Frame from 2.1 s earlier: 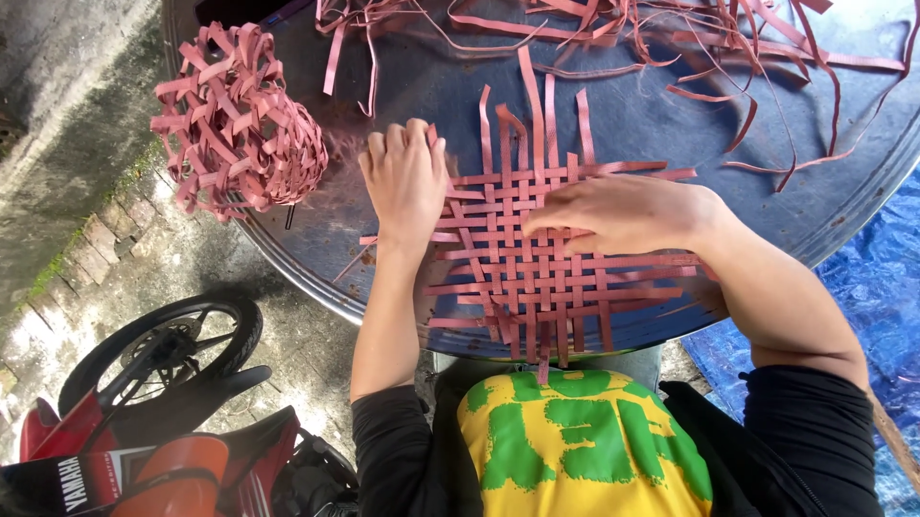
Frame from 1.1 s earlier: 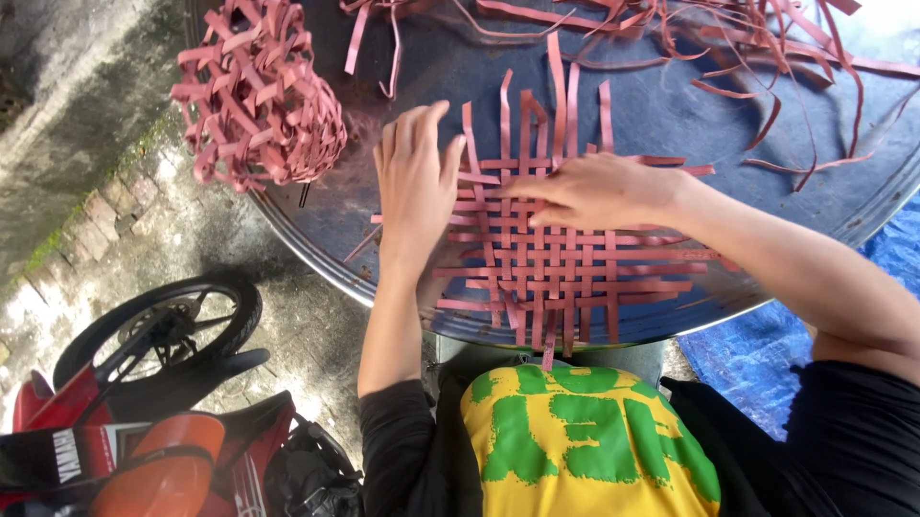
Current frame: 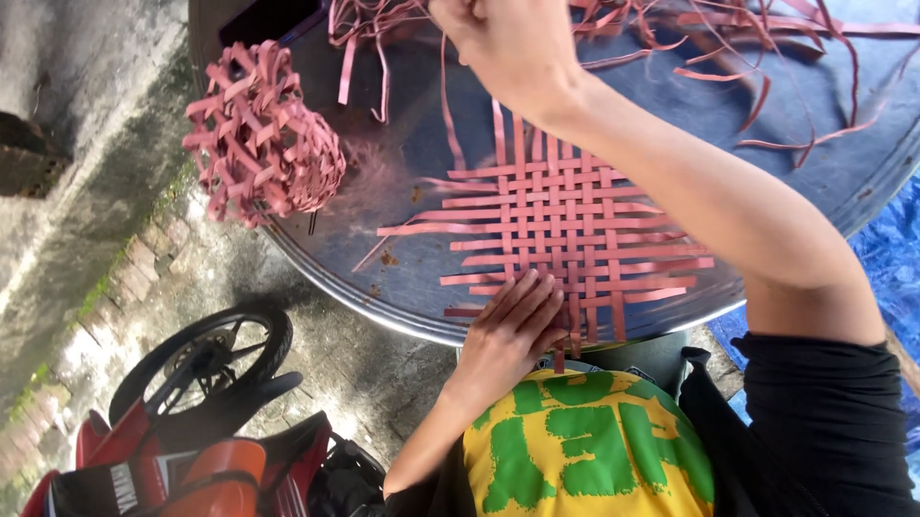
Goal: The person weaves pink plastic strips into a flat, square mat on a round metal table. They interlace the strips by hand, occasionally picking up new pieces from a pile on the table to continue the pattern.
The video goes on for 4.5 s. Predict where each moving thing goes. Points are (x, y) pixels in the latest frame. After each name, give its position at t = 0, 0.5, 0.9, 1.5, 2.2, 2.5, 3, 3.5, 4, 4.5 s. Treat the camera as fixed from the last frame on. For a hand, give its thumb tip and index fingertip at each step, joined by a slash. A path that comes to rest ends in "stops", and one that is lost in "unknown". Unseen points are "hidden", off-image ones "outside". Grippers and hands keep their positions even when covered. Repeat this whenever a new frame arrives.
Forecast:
pink woven mat: (561, 230) (566, 238) (572, 235) (572, 252) (575, 260) (581, 264) (584, 267) (570, 263) stops
pink plastic strip: (446, 93) (606, 81) (708, 86) (589, 74) (603, 74) (579, 135) (564, 163) (564, 165) (574, 161) (571, 161)
left hand: (564, 331)/(561, 293) (518, 237)/(546, 211) (522, 138)/(513, 97) (519, 147)/(503, 117) (530, 168)/(513, 139) (548, 195)/(536, 179) (548, 218)/(567, 208) (512, 174)/(477, 106) (536, 190)/(487, 101) (550, 201)/(494, 106)
right hand: (463, 1)/(485, 34) (595, 174)/(601, 165) (703, 48)/(682, 59) (642, 111)/(627, 123) (627, 117)/(612, 132) (614, 149)/(600, 163) (613, 150)/(599, 163) (623, 162)/(616, 176) (638, 144)/(634, 152) (611, 145)/(608, 150)

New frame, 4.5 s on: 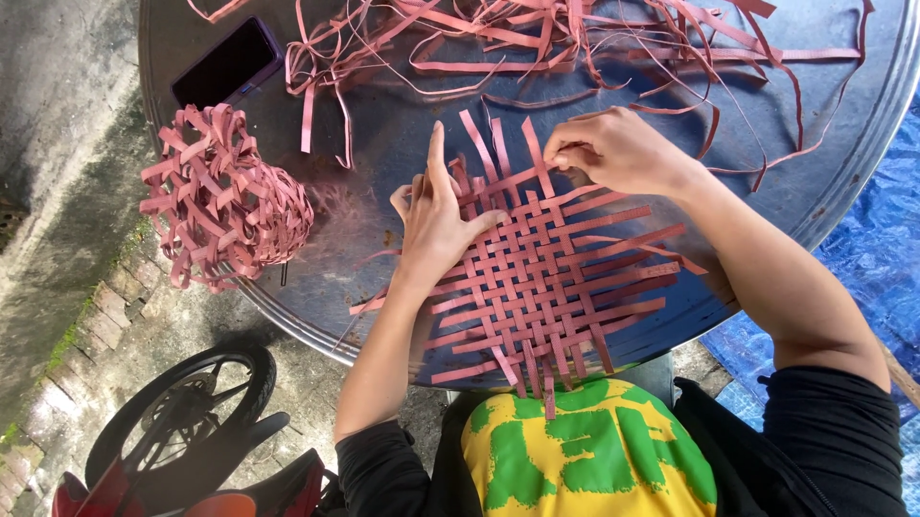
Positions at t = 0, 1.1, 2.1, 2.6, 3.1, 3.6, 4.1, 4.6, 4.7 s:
pink plastic strip: (517, 178) (503, 128) (512, 171) (498, 168) (496, 166) (497, 172) (494, 192) stops
left hand: (503, 218)/(437, 130) (478, 184)/(429, 124) (469, 181)/(438, 130) (423, 172)/(422, 151) (408, 191)/(437, 178) (474, 252)/(442, 178) (472, 270)/(455, 205) (472, 267)/(450, 221) (473, 267)/(449, 221)
right hand: (555, 160)/(552, 165) (543, 85)/(552, 81) (566, 140)/(570, 155) (533, 155)/(528, 117) (554, 111)/(552, 111) (524, 213)/(522, 131) (528, 244)/(519, 191) (531, 244)/(522, 200) (531, 244)/(522, 200)

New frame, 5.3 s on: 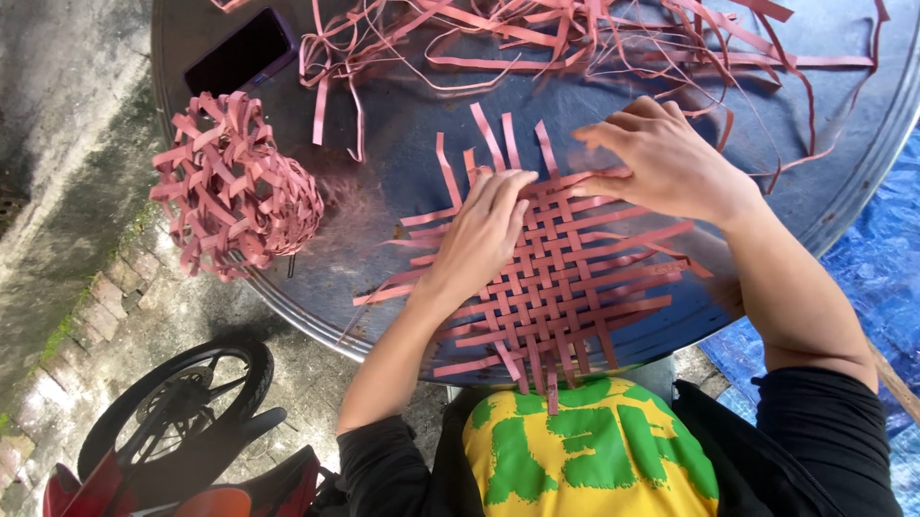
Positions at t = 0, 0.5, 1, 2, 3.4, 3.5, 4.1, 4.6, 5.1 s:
pink plastic strip: (538, 188) (541, 179) (539, 190) (516, 200) (533, 190) (533, 187) (521, 191) stops
left hand: (521, 203)/(530, 180) (513, 189)/(535, 177) (505, 189)/(525, 194) (504, 196)/(512, 201) (512, 203)/(519, 171) (506, 205)/(515, 160) (451, 223)/(447, 208) (455, 233)/(448, 220) (505, 245)/(503, 224)
right hand: (577, 191)/(579, 148) (582, 116)/(554, 150) (555, 127)/(536, 129) (536, 204)/(513, 186) (568, 183)/(571, 165) (570, 189)/(575, 181) (582, 180)/(582, 181) (583, 196)/(578, 177) (579, 197)/(576, 170)

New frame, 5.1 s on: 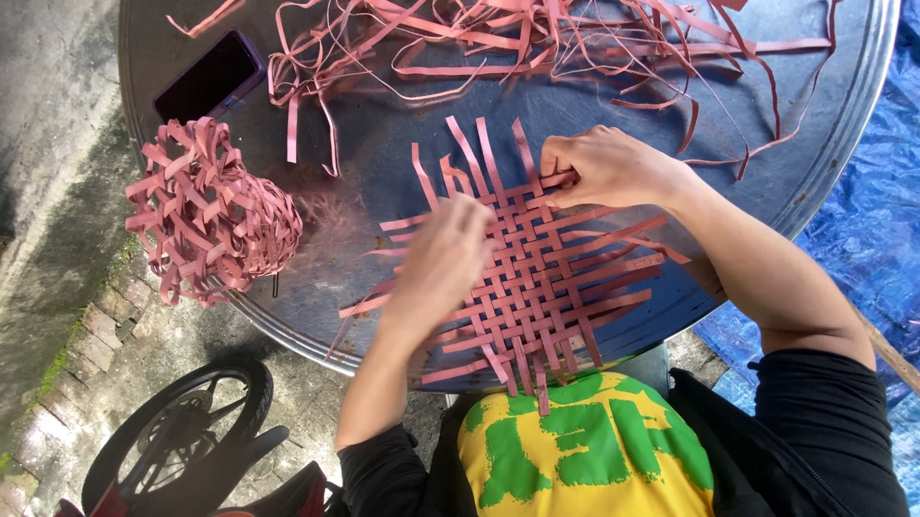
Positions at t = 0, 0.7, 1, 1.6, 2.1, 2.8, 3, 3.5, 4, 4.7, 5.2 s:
left hand: (486, 252)/(482, 231) (549, 303)/(534, 265) (550, 301)/(534, 265) (555, 297)/(540, 265) (552, 303)/(538, 271) (549, 305)/(533, 267) (547, 303)/(531, 266) (548, 300)/(532, 266) (550, 295)/(538, 265) (552, 303)/(540, 268) (550, 306)/(539, 267)
right hand: (555, 199)/(550, 173) (551, 191)/(558, 173) (551, 192)/(554, 165) (598, 61)/(596, 63) (625, 17)/(612, 40) (590, 114)/(587, 126) (595, 139)/(593, 148) (640, 172)/(638, 177) (613, 38)/(611, 37) (525, 142)/(523, 149) (528, 133)/(529, 136)

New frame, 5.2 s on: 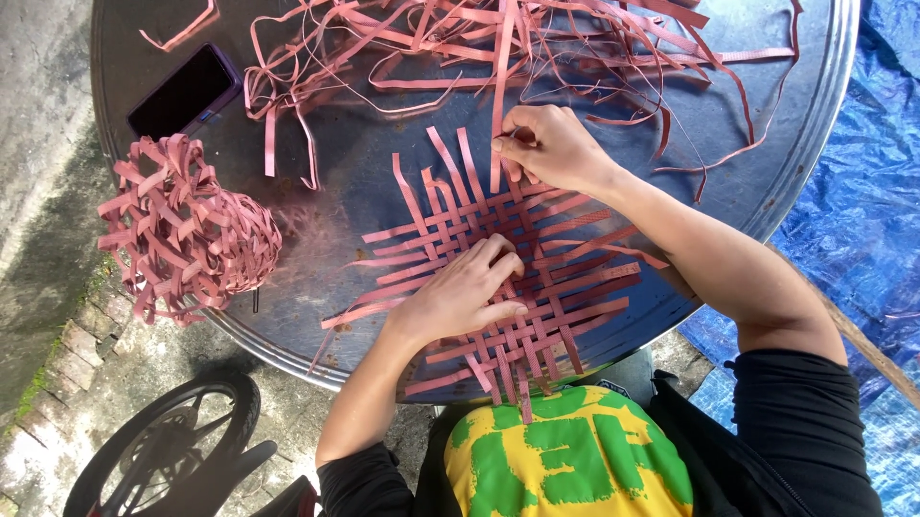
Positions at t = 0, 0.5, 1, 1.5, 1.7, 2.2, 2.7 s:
pink plastic strip: (499, 89) (506, 89) (500, 88) (505, 88) (503, 89) (500, 91) (480, 91)
left hand: (527, 316)/(515, 277) (516, 277)/(506, 248) (508, 244)/(482, 193) stops
right hand: (499, 146)/(501, 149) (501, 145)/(502, 152) (495, 151)/(497, 161) (496, 147)/(497, 155) (496, 147)/(494, 155) (493, 149)/(491, 156) (488, 164)/(485, 164)

